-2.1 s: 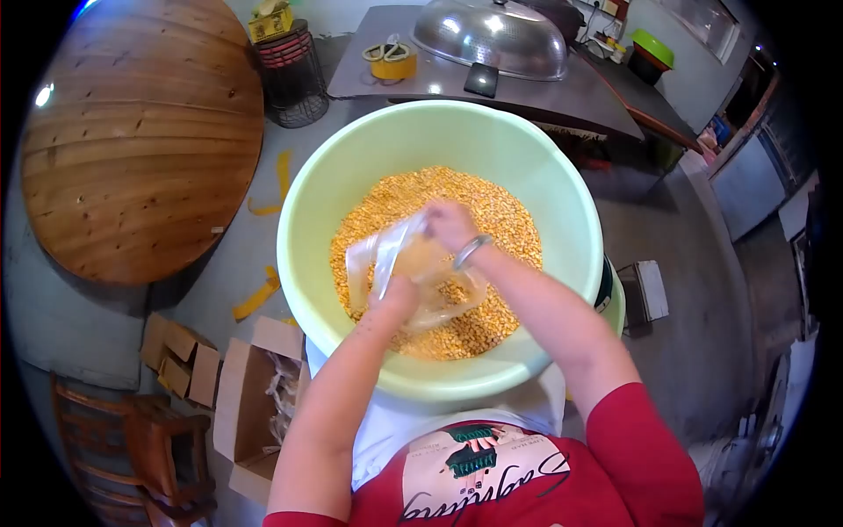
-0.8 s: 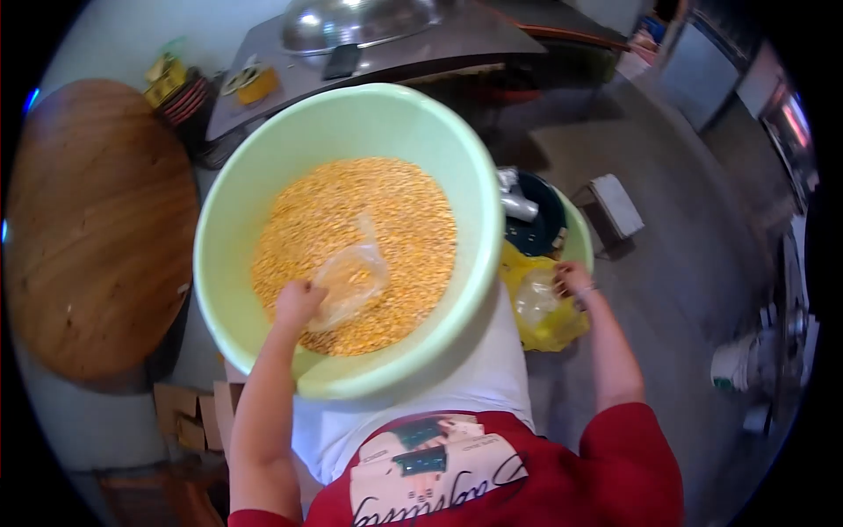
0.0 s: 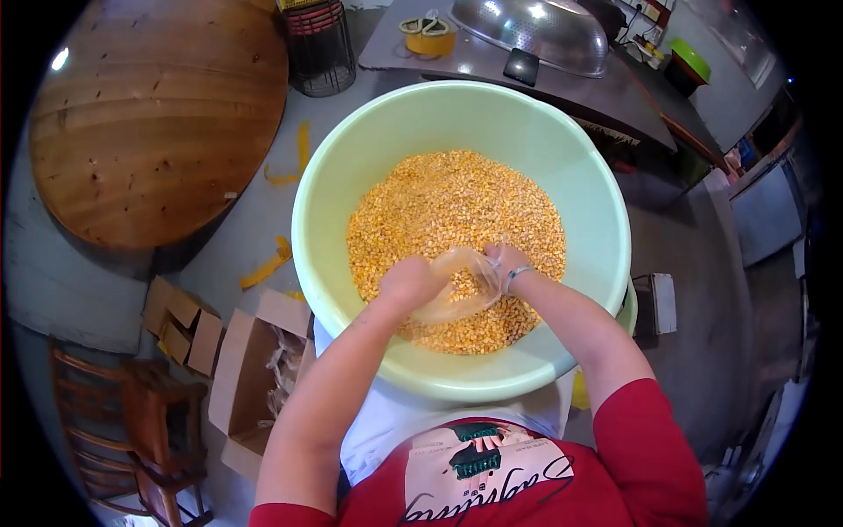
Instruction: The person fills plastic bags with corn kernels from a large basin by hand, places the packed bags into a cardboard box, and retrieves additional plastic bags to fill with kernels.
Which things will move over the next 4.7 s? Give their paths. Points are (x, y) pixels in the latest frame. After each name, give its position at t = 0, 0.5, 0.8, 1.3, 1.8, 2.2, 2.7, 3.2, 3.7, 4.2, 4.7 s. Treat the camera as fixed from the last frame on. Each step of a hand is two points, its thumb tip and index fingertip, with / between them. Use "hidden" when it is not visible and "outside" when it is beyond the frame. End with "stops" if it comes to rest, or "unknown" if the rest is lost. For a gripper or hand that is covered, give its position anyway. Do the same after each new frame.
left hand: (444, 282)/(427, 283) (430, 277)/(425, 278) (423, 277)/(422, 276) (425, 280)/(422, 277) (425, 286)/(421, 279) (422, 298)/(419, 288) (422, 298)/(420, 287) (422, 295)/(420, 287) (418, 291)/(418, 285) (428, 299)/(425, 293) (425, 288)/(425, 286)
right hand: (486, 266)/(494, 262) (490, 260)/(499, 267) (491, 230)/(495, 246) (439, 279)/(438, 280) (507, 250)/(492, 251) (488, 286)/(494, 284) (478, 289)/(487, 293) (471, 270)/(478, 278) (451, 302)/(447, 301) (474, 237)/(465, 235) (455, 256)/(459, 243)

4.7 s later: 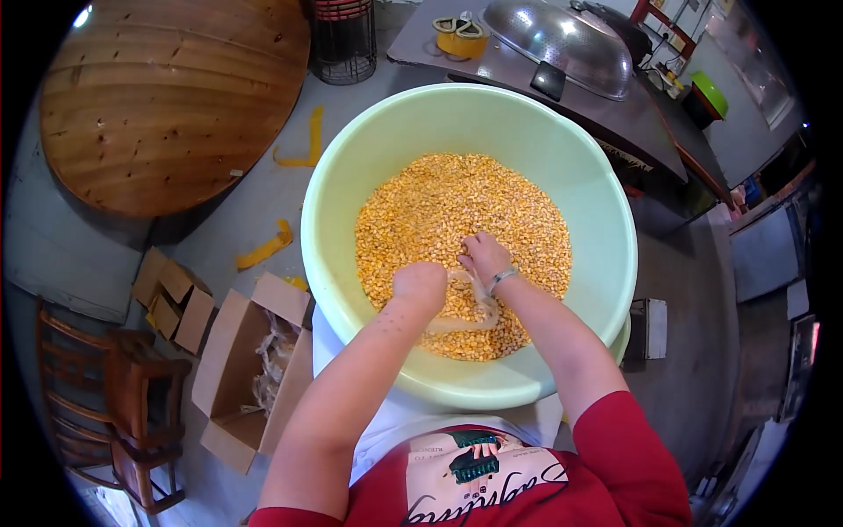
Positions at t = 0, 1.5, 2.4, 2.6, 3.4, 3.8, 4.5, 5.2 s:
clear plastic bag for corn: (461, 302) (468, 297) (476, 301) (478, 299) (476, 300) (470, 304) (460, 311) (465, 309)
left hand: (433, 289)/(433, 287) (445, 292)/(443, 290) (447, 296)/(441, 292) (453, 291)/(443, 292) (441, 290)/(440, 288) (443, 288)/(441, 286) (436, 288)/(435, 286) (445, 283)/(434, 285)
right hand: (464, 260)/(469, 248) (478, 273)/(476, 275) (492, 282)/(488, 279) (519, 247)/(513, 242) (496, 269)/(501, 280) (462, 275)/(472, 287) (473, 351)/(460, 345) (485, 286)/(489, 282)

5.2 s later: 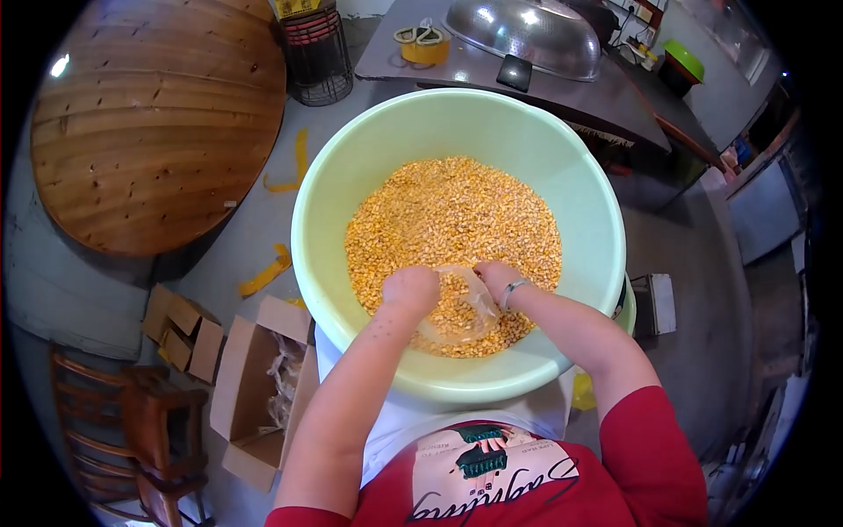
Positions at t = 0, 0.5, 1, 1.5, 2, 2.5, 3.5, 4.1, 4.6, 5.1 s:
clear plastic bag for corn: (456, 307) (454, 305) (452, 306) (429, 316) (433, 309) (450, 300) (448, 300) (437, 310) (437, 310) (447, 303)
left hand: (433, 285)/(423, 288) (422, 293)/(419, 290) (417, 296)/(413, 287) (405, 301)/(403, 294) (414, 308)/(402, 299) (412, 295)/(411, 297) (412, 288)/(411, 287) (412, 298)/(410, 293) (410, 296)/(406, 292) (413, 290)/(410, 290)
right hand: (476, 283)/(480, 279) (477, 286)/(486, 288) (473, 256)/(481, 272) (421, 298)/(419, 300) (449, 300)/(440, 298) (487, 282)/(484, 276) (466, 251)/(473, 265) (427, 297)/(434, 302) (441, 293)/(430, 295) (494, 277)/(492, 274)

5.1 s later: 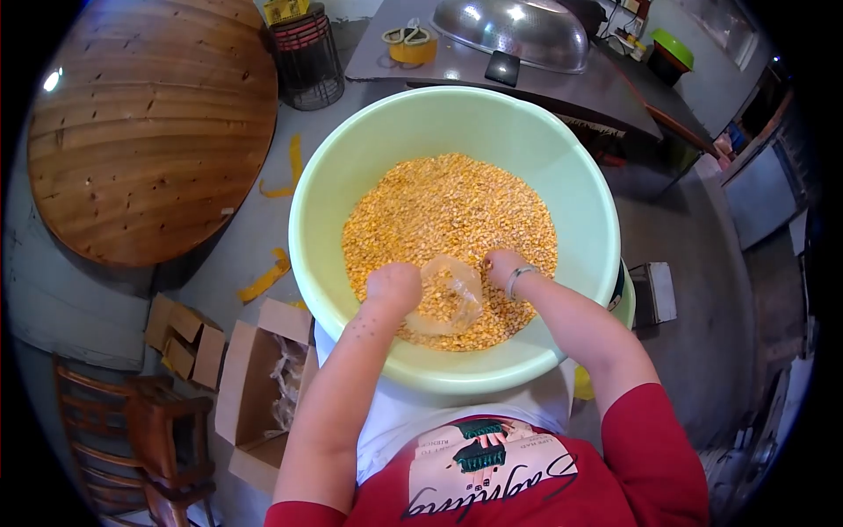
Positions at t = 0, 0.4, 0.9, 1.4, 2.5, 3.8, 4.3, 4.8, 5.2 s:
left hand: (410, 285)/(407, 286) (412, 286)/(409, 288) (412, 284)/(411, 286) (411, 282)/(411, 281) (418, 278)/(413, 275) (416, 273)/(386, 256) (411, 269)/(402, 269) (412, 281)/(410, 270) (455, 272)/(455, 264)
right hand: (490, 270)/(488, 267) (471, 288)/(480, 283) (476, 274)/(483, 281) (431, 265)/(442, 282) (469, 258)/(465, 252) (450, 277)/(442, 264) (474, 253)/(470, 253) (457, 258)/(457, 264) (445, 273)/(450, 283)

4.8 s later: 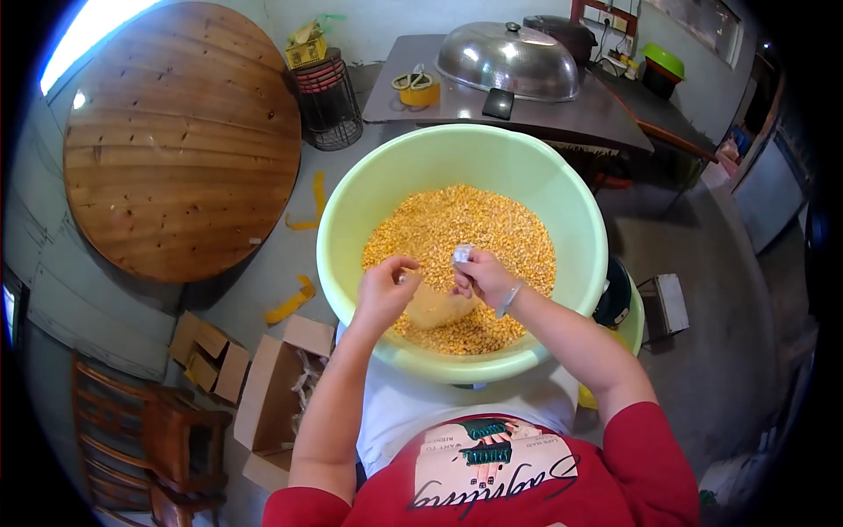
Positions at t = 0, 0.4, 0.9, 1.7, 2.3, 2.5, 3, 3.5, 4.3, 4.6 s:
clear plastic bag for corn: (439, 298) (448, 305) (448, 306) (451, 297) (452, 299) (455, 297) (454, 302) (449, 298) (447, 304) (456, 299)
left hand: (416, 278)/(414, 270) (451, 271)/(452, 265) (462, 278)/(467, 264) (442, 273)/(435, 250) (450, 274)/(453, 270) (451, 273)/(454, 270) (460, 285)/(463, 283) (446, 266)/(442, 260) (422, 269)/(418, 264) (449, 267)/(447, 259)
right hand: (455, 263)/(456, 268) (448, 279)/(452, 287) (444, 279)/(446, 284) (453, 261)/(458, 279) (458, 268)/(455, 276) (456, 277)/(454, 278) (459, 272)/(463, 271) (450, 275)/(448, 276) (460, 295)/(465, 297) (456, 272)/(457, 273)

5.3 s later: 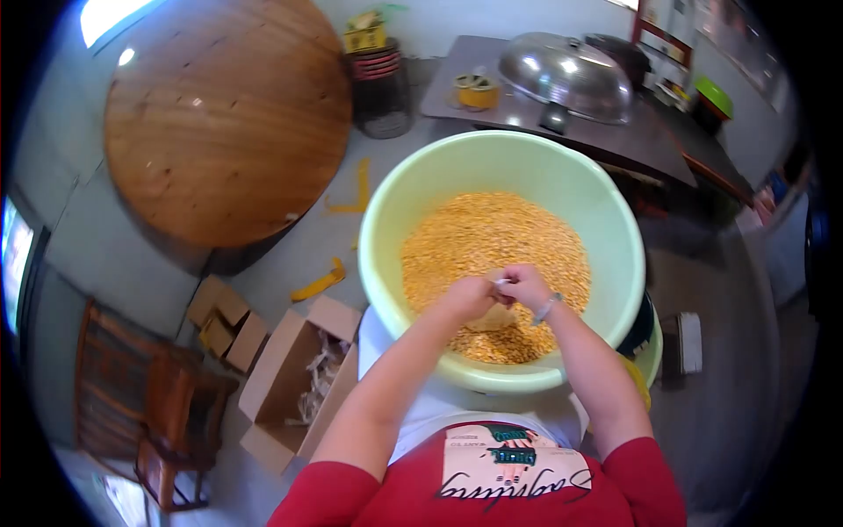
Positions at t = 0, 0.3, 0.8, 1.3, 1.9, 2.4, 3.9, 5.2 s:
clear plastic bag for corn: (490, 311) (489, 309) (487, 249) (325, 258) (292, 374) (322, 375) (333, 373) (333, 373)
left hand: (495, 302)/(500, 300) (491, 294)/(489, 293) (468, 245)/(468, 247) (301, 221)/(311, 224) (275, 353)/(277, 353) (310, 372)/(313, 370) (314, 372)/(310, 363) (342, 414)/(340, 404)
right hand: (497, 285)/(499, 288) (496, 284)/(493, 281) (505, 302)/(500, 276) (480, 385)/(474, 356) (470, 388)/(462, 359) (466, 385)/(460, 361) (468, 387)/(464, 363) (464, 396)/(457, 365)

